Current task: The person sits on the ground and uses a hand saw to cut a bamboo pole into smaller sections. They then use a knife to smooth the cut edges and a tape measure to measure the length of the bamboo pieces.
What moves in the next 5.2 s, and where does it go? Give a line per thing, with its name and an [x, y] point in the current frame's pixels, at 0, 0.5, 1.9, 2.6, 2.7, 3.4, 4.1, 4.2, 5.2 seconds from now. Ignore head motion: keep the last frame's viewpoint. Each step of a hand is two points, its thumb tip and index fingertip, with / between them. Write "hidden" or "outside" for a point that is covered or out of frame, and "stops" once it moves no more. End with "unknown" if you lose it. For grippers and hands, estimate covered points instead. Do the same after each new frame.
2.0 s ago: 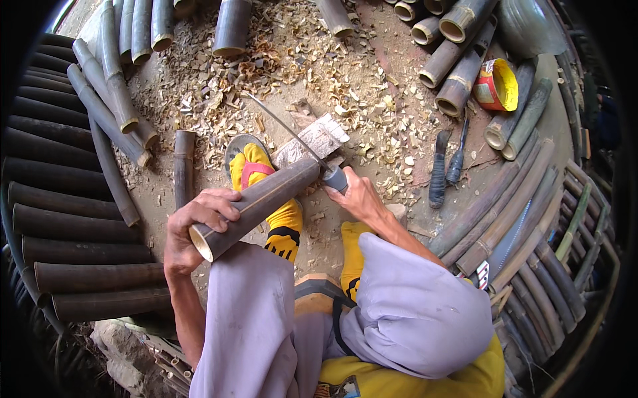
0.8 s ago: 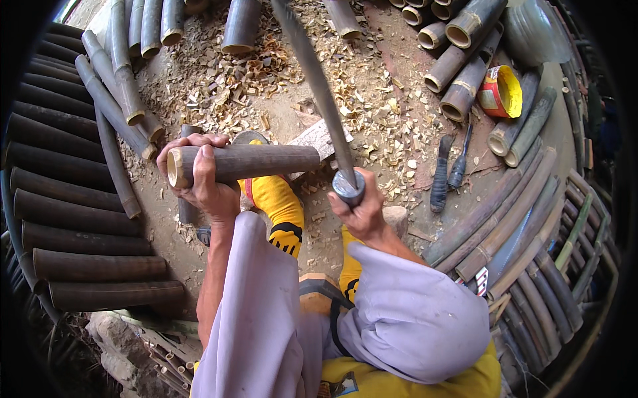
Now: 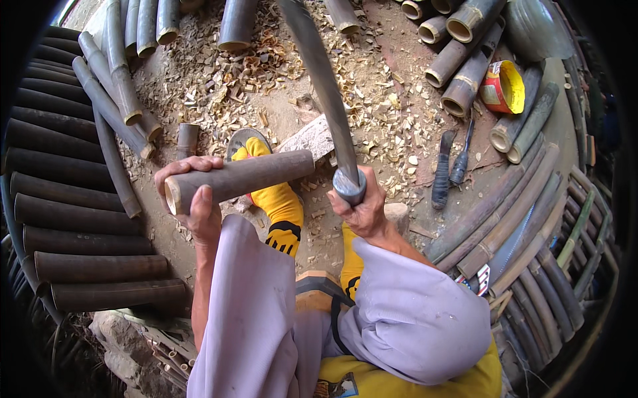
long knife with grey handle: [325, 90] [293, 133] [303, 128] [318, 106] [317, 99] [312, 114] [312, 112] [318, 118] [343, 79]
short dark bamboo tube: [241, 178] [241, 181] [259, 181] [255, 162] [254, 164] [271, 168] [272, 170] [270, 173] [274, 168]
left hand: [205, 188]/[181, 164] [201, 197]/[185, 162] [239, 210]/[214, 175] [219, 204]/[191, 163] [218, 204]/[191, 164] [240, 196]/[227, 174] [243, 206]/[239, 188] [247, 206]/[240, 180] [245, 212]/[240, 180]
right hand: [327, 190]/[342, 174] [322, 186]/[335, 174] [325, 178]/[336, 168] [333, 169]/[344, 166] [333, 170]/[345, 164] [332, 175]/[343, 165] [335, 175]/[343, 165] [335, 175]/[345, 167] [340, 171]/[356, 155]

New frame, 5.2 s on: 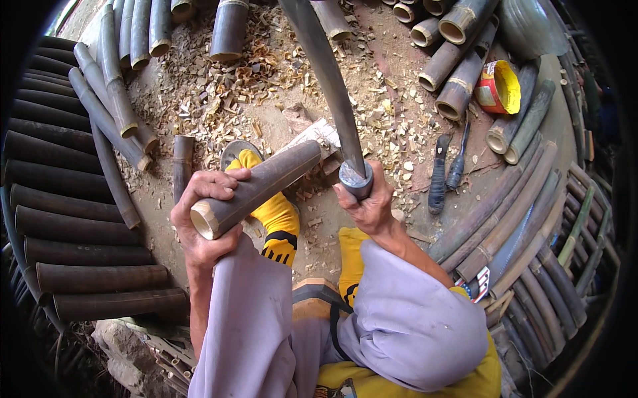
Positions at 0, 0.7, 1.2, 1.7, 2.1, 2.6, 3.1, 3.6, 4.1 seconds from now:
long knife with grey handle: [333, 88] [306, 110] [327, 91] [302, 131] [317, 127] [317, 126] [321, 123] [305, 121] [311, 99]
short dark bamboo tube: [259, 186] [257, 195] [261, 197] [271, 201] [184, 127] [189, 107] stops
dark bamboo tube with a node ring: [182, 169] [182, 169] [182, 169] [182, 169] [164, 180] [152, 187] [226, 164] [245, 158] [241, 167]
left hand: [237, 227]/[230, 195] [233, 236]/[219, 211] [242, 241]/[231, 223] [244, 245]/[238, 239] [170, 184]/[173, 175] [176, 190]/[164, 176] [187, 144]/[174, 138] [230, 148]/[203, 133] [221, 159]/[198, 141]
right hand: [332, 181]/[348, 164] [328, 178]/[342, 166] [334, 182]/[350, 167] [338, 182]/[351, 175] [335, 184]/[345, 179] [335, 184]/[346, 177] [335, 193]/[347, 177] [330, 184]/[344, 170] [331, 190]/[344, 172]

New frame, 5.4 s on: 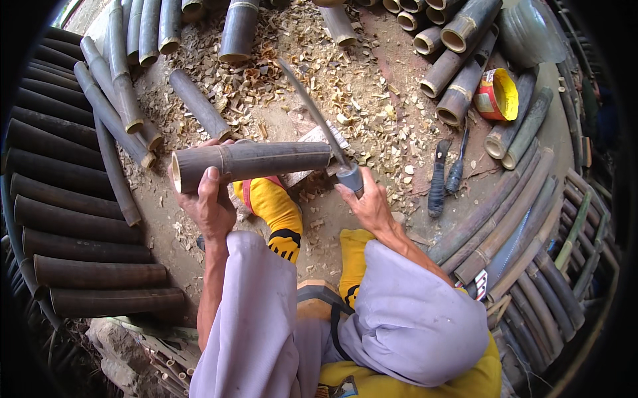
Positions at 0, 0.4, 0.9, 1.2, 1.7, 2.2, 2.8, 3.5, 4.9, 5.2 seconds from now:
long knife with grey handle: [321, 122] [311, 123] [313, 113] [316, 129] [315, 131] [312, 124] [319, 112] [309, 119] [317, 124] [300, 122]
dark bamboo tube with a node ring: [253, 161] [264, 171] [260, 176] [270, 178] [264, 167] [266, 169] [252, 155] [259, 169] [253, 170] [266, 183]
left hand: [216, 166]/[195, 147] [256, 185]/[215, 156] [244, 198]/[207, 159] [256, 199]/[227, 160] [227, 175]/[205, 138] [234, 183]/[202, 155] [211, 191]/[184, 139] [218, 208]/[192, 156] [220, 194]/[192, 155] [229, 225]/[207, 190]

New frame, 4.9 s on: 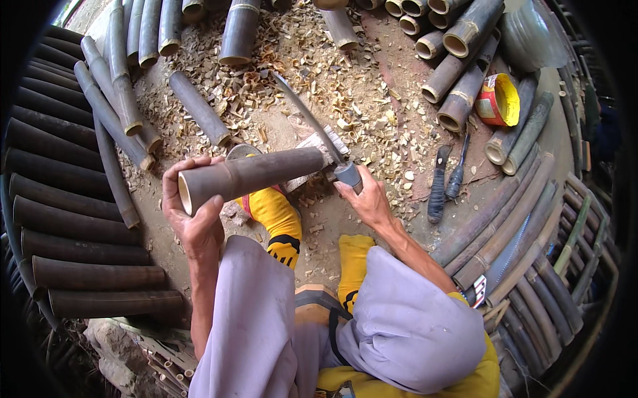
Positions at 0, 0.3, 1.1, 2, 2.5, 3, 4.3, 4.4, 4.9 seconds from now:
long knife with grey handle: [317, 127] [299, 126] [331, 98] [326, 123] [325, 96] [336, 93] [312, 124] [314, 130] [312, 119]
dark bamboo tube with a node ring: [252, 175] [264, 189] [270, 198] [187, 193] [249, 169] [249, 172] [269, 177] [269, 183] [264, 183]
left hand: [219, 200]/[190, 159] [228, 231]/[205, 195] [239, 242]/[233, 237] [178, 194]/[155, 156] [213, 160]/[193, 148] [224, 185]/[195, 155] [264, 202]/[225, 163] [266, 203]/[226, 163] [256, 209]/[225, 166]
right hand: [338, 184]/[350, 173] [335, 189]/[350, 175] [340, 188]/[353, 176] [340, 189]/[351, 179] [338, 202]/[357, 176] [333, 194]/[348, 175] stops

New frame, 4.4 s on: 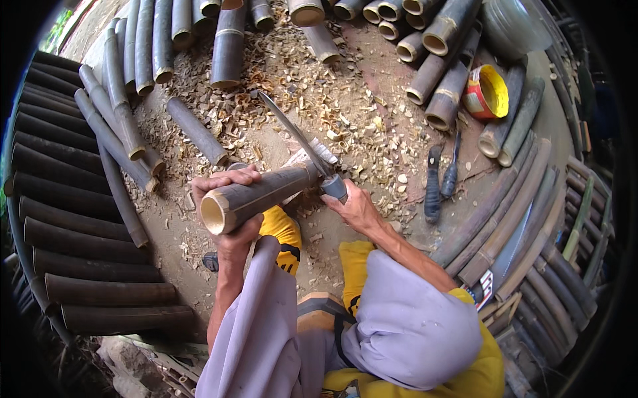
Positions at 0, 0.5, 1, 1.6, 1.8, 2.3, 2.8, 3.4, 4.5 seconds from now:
long knife with grey handle: [304, 142] [301, 131] [314, 117] [312, 105] [309, 145] [301, 142] [301, 120] [299, 151] [306, 145]
dark bamboo tube with a node ring: [259, 195] [255, 196] [258, 197] [243, 192] [247, 191] [244, 192] [240, 191] [253, 197] [259, 205]
left hand: [258, 214]/[219, 180] [249, 220]/[219, 183] [242, 227]/[222, 191] [213, 211]/[192, 180] [221, 214]/[196, 180] [222, 216]/[196, 183] [219, 224]/[185, 190] [235, 231]/[206, 202] [230, 236]/[214, 208]
right hand: [324, 194]/[337, 186] [325, 199]/[336, 189] [330, 198]/[341, 187] [329, 198]/[343, 174] [330, 193]/[344, 181] [333, 196]/[344, 185] [331, 195]/[344, 179] [330, 197]/[342, 182] [332, 198]/[344, 186]

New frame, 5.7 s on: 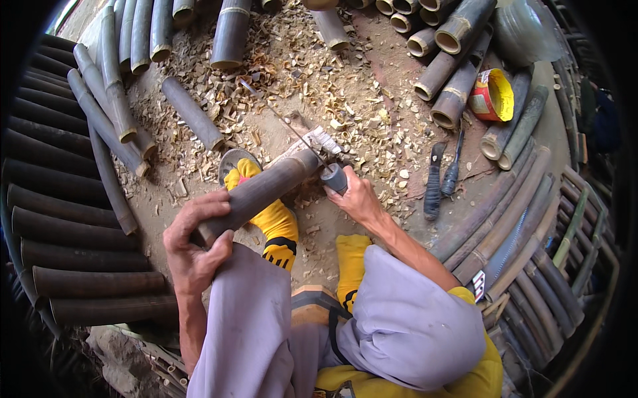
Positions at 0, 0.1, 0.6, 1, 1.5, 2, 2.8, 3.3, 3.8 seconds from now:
long knife with grey handle: [296, 133] [296, 130] [304, 116] [302, 134] [305, 131] [321, 133] [285, 125] [320, 105] [314, 159]
dark bamboo tube with a node ring: [259, 195] [255, 194] [255, 200] [260, 203] [266, 205] [274, 210] [272, 224] [276, 219] [281, 216]
left hand: [227, 238]/[226, 210] [225, 237]/[224, 210] [228, 245]/[231, 224] [233, 253]/[238, 236] [221, 228]/[228, 229] [221, 230]/[248, 233] [252, 214]/[284, 226] [257, 215]/[289, 227] [263, 211]/[292, 223]
right hand: [327, 190]/[339, 177] [326, 189]/[338, 177] [329, 188]/[341, 176] [325, 190]/[336, 178] [327, 192]/[337, 177] [334, 199]/[346, 181] [321, 211]/[337, 187] [325, 210]/[341, 189] [325, 201]/[337, 186]

